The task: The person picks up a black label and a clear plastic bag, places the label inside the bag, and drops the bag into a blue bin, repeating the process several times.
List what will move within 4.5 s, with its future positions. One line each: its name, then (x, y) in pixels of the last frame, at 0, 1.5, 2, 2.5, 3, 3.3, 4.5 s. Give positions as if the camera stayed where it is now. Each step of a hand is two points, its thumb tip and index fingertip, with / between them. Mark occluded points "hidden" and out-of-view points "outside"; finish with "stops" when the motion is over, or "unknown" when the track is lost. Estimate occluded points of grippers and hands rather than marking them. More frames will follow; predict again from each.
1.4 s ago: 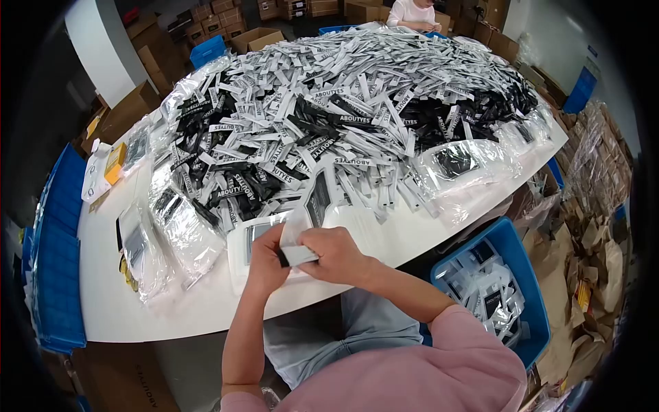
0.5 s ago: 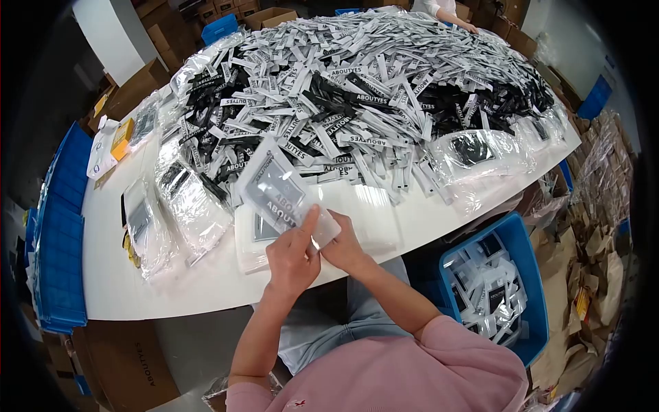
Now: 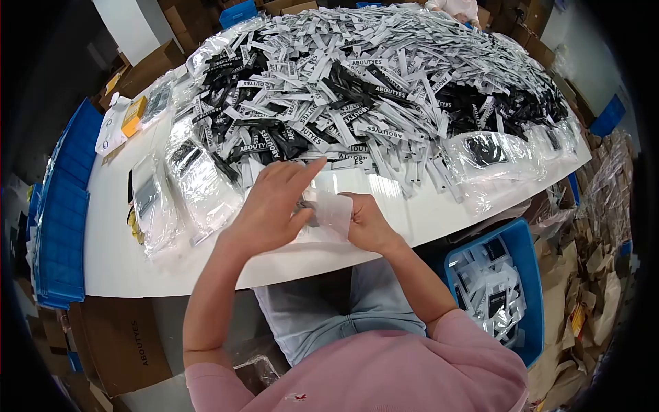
clear plastic bag: hidden (309, 197) (309, 197) (309, 197) (309, 198) (313, 213) (346, 181)
black and white label pair: hidden hidden hidden hidden (414, 192) (366, 200) (344, 230)
left hand: (302, 203)/(315, 159) (326, 228)/(323, 201) (318, 233)/(318, 209) (319, 234)/(318, 210) (303, 218)/(309, 202) (325, 248)/(344, 229) (326, 213)/(322, 196)
right hand: (331, 217)/(323, 213) (415, 184)/(413, 181) (381, 84)/(385, 95) (353, 79)/(364, 85) (399, 187)/(405, 198) (353, 212)/(354, 219) (344, 237)/(344, 228)

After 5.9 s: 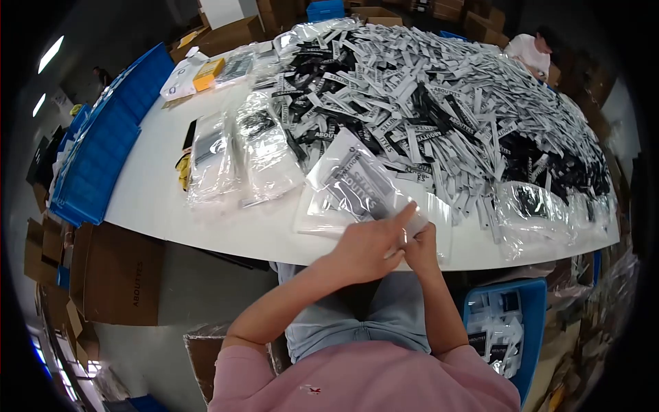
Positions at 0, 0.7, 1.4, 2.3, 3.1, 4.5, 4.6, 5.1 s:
clear plastic bag: (358, 185) (355, 270) (449, 305) hidden hidden hidden hidden hidden
black and white label pair: (360, 193) (356, 273) (453, 306) hidden hidden hidden hidden hidden
clear plastic bag: hidden (370, 196) (370, 196) (370, 196) (366, 196) (410, 183) (389, 172) (382, 174)
black and white label pair: hidden hidden hidden (449, 134) (468, 223) (404, 214) (413, 198) (391, 197)
left hand: (393, 254)/(411, 205) (383, 233)/(373, 237) (380, 246)/(375, 244) (366, 230)/(377, 210) (348, 200)/(346, 204) (375, 206)/(392, 176) (366, 189)/(398, 167) (380, 201)/(404, 174)
right hand: (394, 227)/(391, 223) (389, 240)/(387, 239) (470, 289)/(472, 282) (435, 132)/(436, 135) (460, 213)/(462, 222) (401, 212)/(407, 202) (400, 202)/(410, 195) (389, 201)/(383, 198)

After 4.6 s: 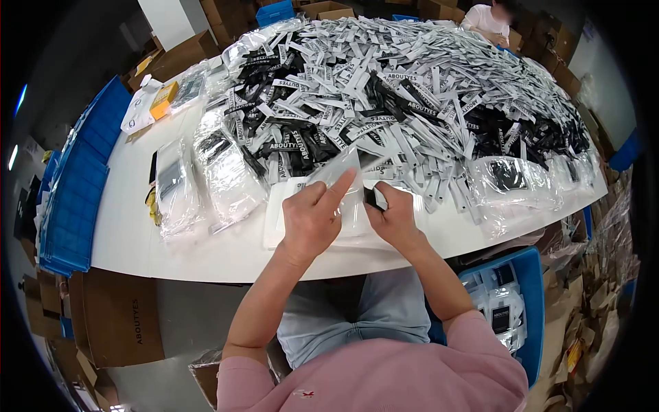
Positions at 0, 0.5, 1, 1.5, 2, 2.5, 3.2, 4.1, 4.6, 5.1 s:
clear plastic bag: (340, 180) (337, 181) (326, 187) (335, 183) (352, 233) (338, 279) (483, 298) hidden hidden hidden
black and white label pair: (375, 199) (352, 201) (328, 200) (334, 187) (336, 241) (335, 287) (482, 302) hidden hidden hidden
black and white label pair: hidden hidden hidden hidden hidden hidden hidden (411, 103) (429, 118) (430, 203)
left hand: (321, 201)/(349, 172) (340, 209)/(358, 177) (347, 221)/(367, 192) (345, 224)/(360, 182) (335, 216)/(348, 189) (348, 245)/(342, 248) (329, 245)/(321, 240) (342, 236)/(349, 215) (344, 238)/(348, 214) (342, 208)/(343, 203)
right hand: (362, 206)/(371, 196) (350, 207)/(345, 203) (352, 211)/(349, 201) (357, 212)/(357, 212) (355, 232)/(350, 232) (357, 253)/(356, 250) (497, 271)/(499, 267) (399, 103)/(409, 107) (419, 118)/(429, 130) (412, 197)/(419, 204)

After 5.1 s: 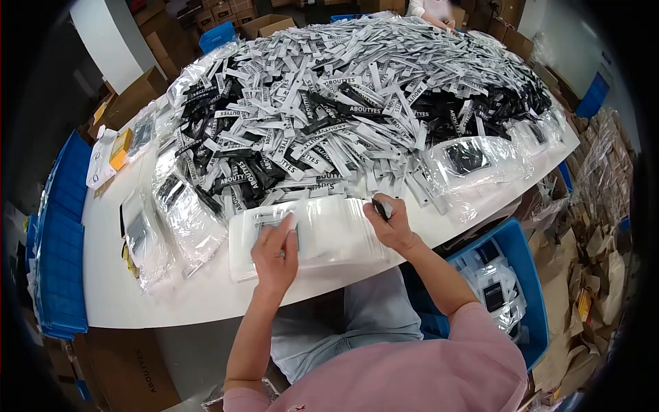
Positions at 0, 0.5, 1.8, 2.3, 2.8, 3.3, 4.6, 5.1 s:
clear plastic bag: (293, 229) (305, 228) (293, 184) (279, 211) (288, 256) (292, 289) hidden hidden
black and white label pair: (382, 209) (349, 207) (295, 194) (284, 221) (280, 266) (290, 294) hidden hidden
black and white label pair: hidden hidden hidden hidden hidden hidden (398, 174) (366, 96)
left hand: (292, 234)/(292, 229) (338, 257)/(326, 232) (317, 235)/(328, 207) (307, 252)/(295, 211) (274, 248)/(282, 240) (295, 248)/(290, 254) (303, 258)/(299, 234) (302, 258)/(297, 233)
right hand: (361, 208)/(372, 212) (332, 227)/(338, 229) (319, 219)/(312, 219) (315, 241)/(313, 243) (315, 247)/(306, 249) (313, 262)/(322, 262) (394, 177)/(397, 170) (367, 106)/(372, 104)

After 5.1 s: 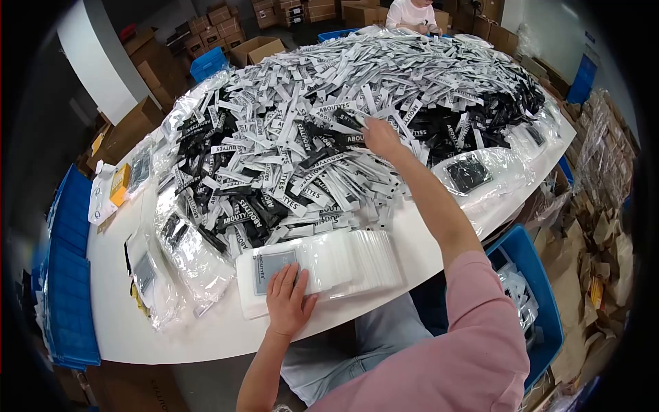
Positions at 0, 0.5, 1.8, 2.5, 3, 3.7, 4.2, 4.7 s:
clear plastic bag: (295, 266) (294, 268) (320, 249) (269, 235) (275, 282) (308, 330) (332, 331) hidden
black and white label pair: (361, 122) (409, 235) (323, 305) (287, 248) (270, 279) (306, 335) (328, 328) hidden
left hand: (312, 294)/(305, 271) (292, 274)/(290, 263) (309, 281)/(307, 265) (306, 279)/(305, 250) (321, 301)/(322, 267) (312, 293)/(308, 298) (319, 302)/(319, 302) (305, 291)/(302, 285)
right hand: (363, 132)/(368, 129) (394, 234)/(399, 238) (326, 311)/(326, 302) (308, 280)/(303, 280) (322, 276)/(325, 274) (324, 297)/(326, 295) (334, 301)/(338, 298) (471, 261)/(471, 248)

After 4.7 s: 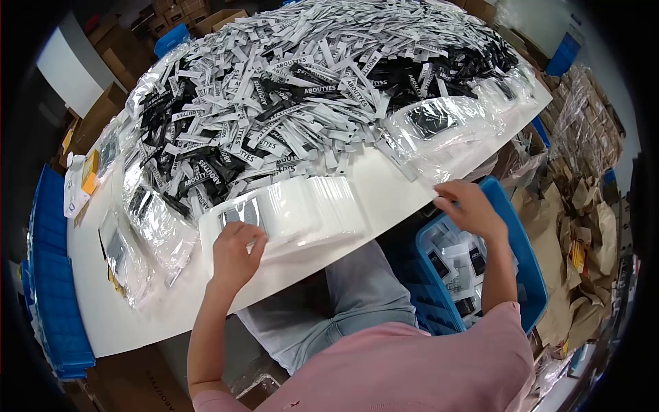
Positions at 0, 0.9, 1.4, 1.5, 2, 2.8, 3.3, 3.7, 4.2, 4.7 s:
clear plastic bag: (259, 213) (259, 213) (259, 213) (259, 213) (259, 213) (255, 215) (271, 218) (254, 204) (274, 200) (242, 186)
black and white label pair: hidden hidden hidden (302, 70) (362, 125) (360, 197) (330, 192) (300, 227) (277, 228) (258, 196)
left hand: (263, 242)/(259, 236) (278, 244)/(270, 216) (277, 246)/(269, 217) (277, 245)/(270, 216) (278, 244)/(270, 217) (258, 227)/(258, 207) (304, 249)/(298, 222) (285, 242)/(287, 231) (264, 231)/(275, 203) (269, 230)/(279, 194)
right hand: (437, 203)/(437, 190) (319, 96)/(319, 93) (312, 93)/(313, 90) (310, 73)/(309, 71) (352, 126)/(355, 138) (340, 200)/(350, 202) (310, 212)/(316, 216) (293, 249)/(291, 232) (279, 236)/(279, 221) (268, 211)/(265, 207)

